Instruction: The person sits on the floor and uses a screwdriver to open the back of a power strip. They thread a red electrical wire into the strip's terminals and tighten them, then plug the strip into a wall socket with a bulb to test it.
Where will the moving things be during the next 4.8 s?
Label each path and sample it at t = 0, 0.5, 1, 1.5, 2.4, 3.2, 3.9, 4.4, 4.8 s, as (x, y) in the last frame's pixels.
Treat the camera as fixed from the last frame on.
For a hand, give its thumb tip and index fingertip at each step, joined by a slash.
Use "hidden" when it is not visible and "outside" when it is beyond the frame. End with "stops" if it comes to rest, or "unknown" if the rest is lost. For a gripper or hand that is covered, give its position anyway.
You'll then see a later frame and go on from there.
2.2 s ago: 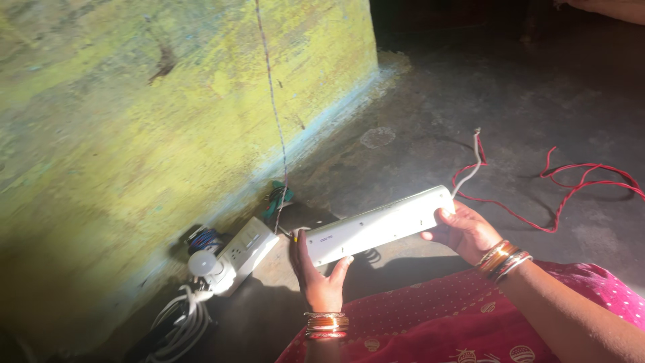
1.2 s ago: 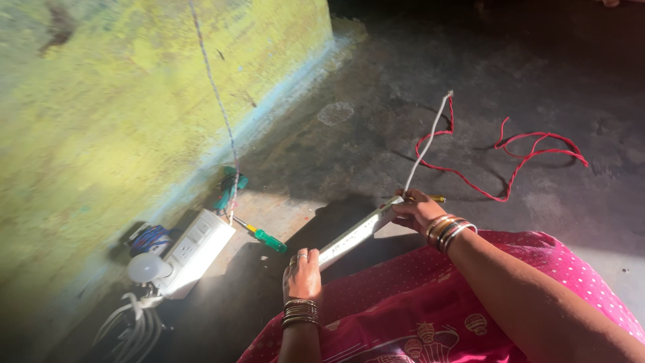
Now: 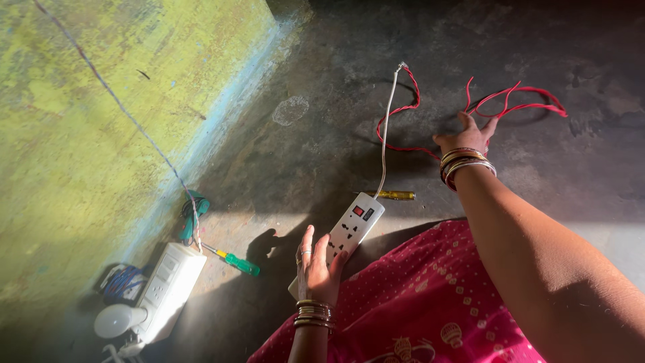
twisted red wire: (474, 126) (477, 120) (396, 168) (337, 254) (372, 269) (330, 291) outside outside (327, 325)
left hand: (344, 252)/(326, 236) (338, 248)/(325, 232) (304, 251)/(283, 225) (271, 302)/(272, 292) (298, 291)/(301, 281) (233, 293)/(234, 281) (244, 324)/(242, 313) (239, 311)/(246, 310) (222, 298)/(228, 296)
right hand: (435, 140)/(461, 114) (441, 110)/(476, 85) (313, 250)/(288, 217) (318, 331)/(295, 322) (339, 276)/(328, 266) (329, 272)/(312, 264) (248, 316)/(249, 307) (278, 270)/(278, 266) (304, 353)/(275, 362)

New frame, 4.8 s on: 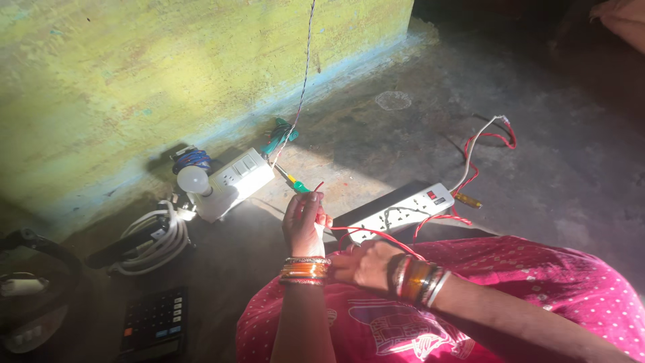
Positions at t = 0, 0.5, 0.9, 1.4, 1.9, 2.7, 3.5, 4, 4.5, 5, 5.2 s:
twisted red wire: (418, 232) (426, 210) (437, 213) (440, 211) (442, 209) (453, 215) (477, 156) (395, 145) (339, 184) (339, 175) (336, 174)
left hand: (314, 197)/(317, 199) (318, 196)/(321, 193) (360, 214)/(358, 206) (363, 214)/(362, 205) (361, 215)/(364, 207) (311, 204)/(317, 186) (358, 199)/(360, 193) (319, 116)/(312, 88) (289, 170)/(265, 151) (282, 182)/(267, 168) (275, 180)/(267, 168)
right hand: (358, 272)/(330, 271) (363, 216)/(356, 207) (362, 225)/(357, 213) (367, 220)/(362, 205) (368, 215)/(366, 202) (370, 202)/(366, 201) (598, 74)/(580, 74) (484, 154)/(470, 153) (465, 179)/(460, 178) (424, 190)/(440, 160) (426, 192)/(434, 169)

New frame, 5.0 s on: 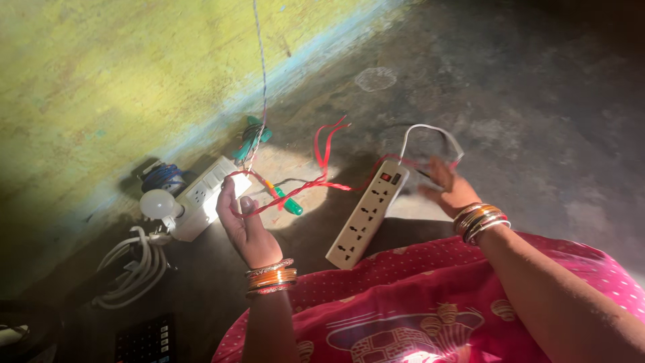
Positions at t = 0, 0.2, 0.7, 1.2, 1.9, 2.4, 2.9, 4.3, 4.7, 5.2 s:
twisted red wire: (312, 184) (310, 183) (362, 196) (343, 188) (379, 196) (325, 178) (325, 188) (309, 292) (318, 276) (320, 239)
left hand: (246, 200)/(230, 184) (238, 198)/(232, 182) (305, 210)/(297, 187) (331, 223)/(342, 210) (288, 210)/(290, 207) (328, 219)/(323, 206) (357, 226)/(360, 220) (232, 259)/(237, 233) (225, 246)/(232, 239) (234, 214)/(242, 204)
right hand: (416, 185)/(432, 149) (419, 187)/(428, 159) (399, 172)/(376, 170) (291, 267)/(274, 267) (423, 138)/(413, 146) (299, 184)/(297, 183) (314, 192)/(312, 190) (251, 261)/(248, 250) (248, 203)/(254, 197) (237, 183)/(246, 176)

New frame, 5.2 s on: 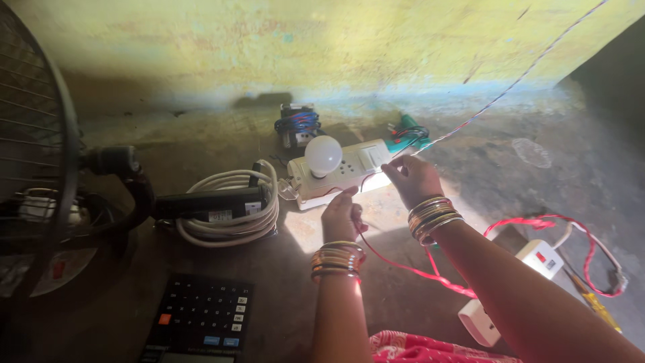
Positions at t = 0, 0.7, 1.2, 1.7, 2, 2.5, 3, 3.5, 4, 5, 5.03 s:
twisted red wire: (448, 282) (461, 244) (461, 267) (460, 283) (463, 280) (461, 278) (463, 279) (463, 277) (461, 219) stops
left hand: (348, 194)/(356, 189) (363, 192)/(375, 195) (366, 194)/(380, 196) (374, 192)/(383, 202) (346, 189)/(356, 192) (343, 189)/(350, 190) (342, 189)/(348, 190) (341, 192)/(342, 192) (338, 192)/(341, 192) (331, 205)/(329, 206) (333, 207)/(330, 208)
right hand: (383, 167)/(393, 166) (375, 155)/(379, 151) (375, 176)/(374, 172) (363, 180)/(366, 180) (354, 170)/(359, 169) (344, 163)/(355, 155) (347, 164)/(356, 156) (353, 162)/(361, 156) (363, 145)/(358, 145) (506, 251)/(495, 221) (516, 256)/(506, 227)

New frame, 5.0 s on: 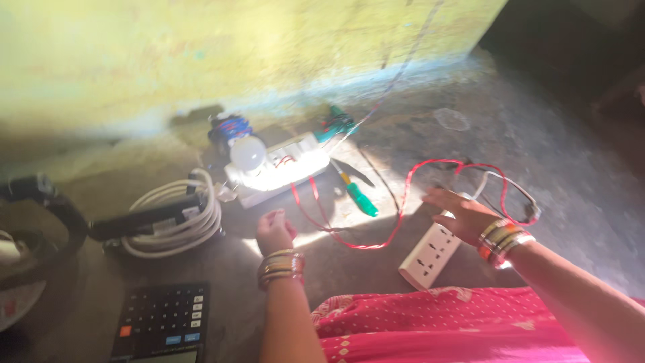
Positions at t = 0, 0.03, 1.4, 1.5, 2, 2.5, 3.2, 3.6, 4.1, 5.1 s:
white power strip: (435, 250) (435, 250) (465, 244) (467, 244) (460, 238) (459, 239) (437, 250) stops
yellow tester screwdriver: (522, 244) (522, 244) (522, 244) (522, 244) (520, 231) (496, 236) (462, 230) (461, 228) (464, 227) (471, 221)
left hand: (281, 210)/(280, 212) (282, 212)/(281, 214) (419, 293)/(401, 255) (420, 292)/(401, 254) (408, 274)/(387, 251) (407, 260)/(389, 249) stops
right hand: (438, 222)/(424, 198) (447, 226)/(435, 201) (490, 241)/(473, 219) (491, 242)/(476, 219) (529, 243)/(535, 239) (512, 241)/(504, 230) (464, 228)/(478, 219) (458, 226)/(476, 220) (475, 216)/(488, 213) (481, 213)/(487, 205)

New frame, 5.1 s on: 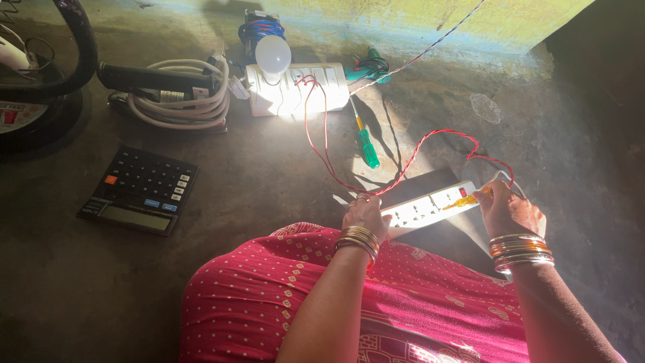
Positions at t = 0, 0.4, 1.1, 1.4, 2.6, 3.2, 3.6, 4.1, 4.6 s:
left hand: (391, 217)/(377, 202) (389, 218)/(377, 202) (389, 216)/(377, 199) (389, 217)/(377, 201) (382, 214)/(377, 201) (383, 214)/(377, 202) (384, 216)/(377, 200) (380, 216)/(379, 200) (397, 242)/(398, 212)
right hand: (476, 195)/(486, 192) (478, 199)/(473, 188) (471, 202)/(464, 192) (464, 202)/(471, 202) (480, 204)/(475, 193) (470, 201)/(473, 194) (472, 202)/(467, 192) (475, 203)/(471, 192) (475, 211)/(477, 200)

